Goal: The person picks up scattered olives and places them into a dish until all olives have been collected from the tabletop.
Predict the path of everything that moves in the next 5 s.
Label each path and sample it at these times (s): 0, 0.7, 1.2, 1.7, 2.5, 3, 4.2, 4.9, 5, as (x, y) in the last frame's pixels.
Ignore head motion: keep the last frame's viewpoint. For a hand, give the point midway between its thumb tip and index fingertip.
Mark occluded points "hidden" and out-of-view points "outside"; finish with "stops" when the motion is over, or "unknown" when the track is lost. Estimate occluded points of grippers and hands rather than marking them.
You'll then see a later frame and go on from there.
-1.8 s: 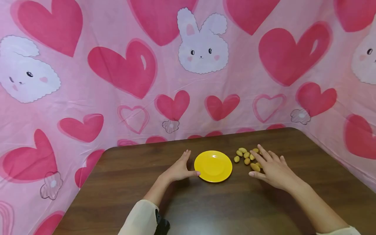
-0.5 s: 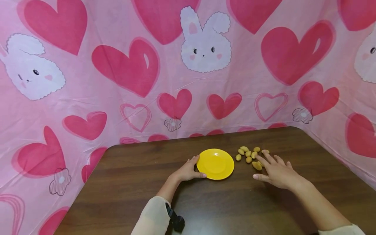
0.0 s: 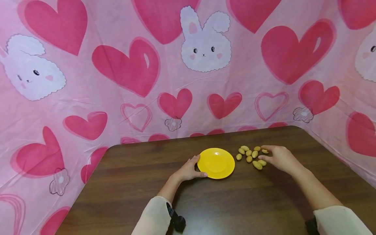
yellow-green olive: (265, 151) (265, 151) (263, 150) (264, 151) (263, 151) (263, 151) (259, 145) (239, 145) (236, 146)
right hand: (262, 154) (267, 153) (268, 153) (268, 152) (266, 153) (267, 153) (262, 147) (241, 146) (238, 147)

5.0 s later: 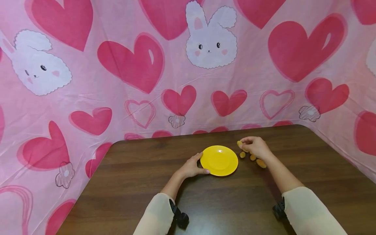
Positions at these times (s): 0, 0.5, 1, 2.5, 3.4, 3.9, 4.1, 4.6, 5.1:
yellow-green olive: (240, 144) (226, 146) (217, 152) (211, 160) stops
right hand: (242, 145) (227, 148) (219, 154) (211, 161) (222, 153) (236, 148) (241, 147) (251, 142) (261, 140)

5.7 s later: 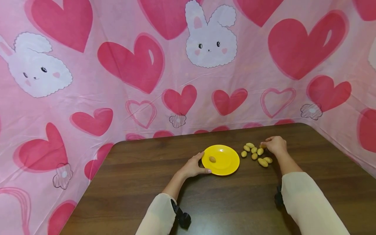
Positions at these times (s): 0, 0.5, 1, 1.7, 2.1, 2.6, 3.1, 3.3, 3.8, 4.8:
yellow-green olive: (263, 146) (262, 145) (261, 145) (259, 143) (255, 142) (248, 140) (241, 139) (237, 140) (228, 142) (218, 148)
right hand: (265, 143) (264, 146) (264, 147) (263, 145) (259, 143) (252, 141) (243, 140) (240, 140) (231, 142) (219, 149)

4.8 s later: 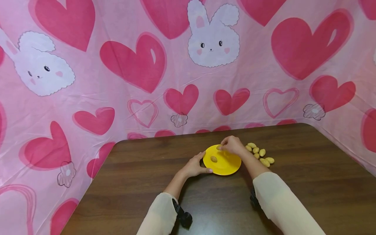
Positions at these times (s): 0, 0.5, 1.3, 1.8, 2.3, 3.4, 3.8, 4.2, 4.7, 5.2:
right hand: (221, 149) (219, 153) (218, 155) (218, 155) (218, 155) (225, 151) (230, 149) (235, 148) (246, 144) (253, 142)

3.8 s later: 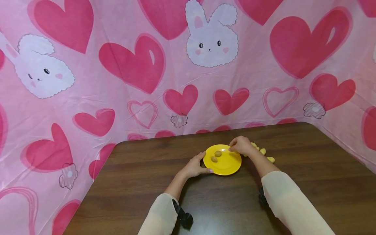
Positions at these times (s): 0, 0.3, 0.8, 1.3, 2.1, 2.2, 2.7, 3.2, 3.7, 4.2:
yellow-green olive: (253, 144) (253, 144) (253, 144) (253, 144) (253, 144) (253, 144) (251, 144) (251, 144) (252, 143) (245, 140)
right hand: (230, 149) (235, 148) (246, 143) (253, 142) (256, 145) (256, 145) (255, 146) (255, 147) (256, 144) (250, 140)

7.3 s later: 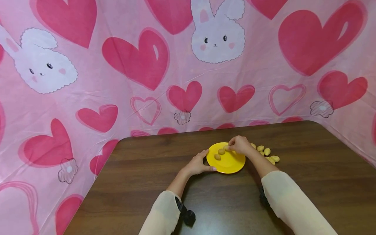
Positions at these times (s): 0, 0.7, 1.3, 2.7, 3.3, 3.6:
right hand: (229, 149) (230, 149) (230, 148) (251, 143) (262, 146) (267, 147)

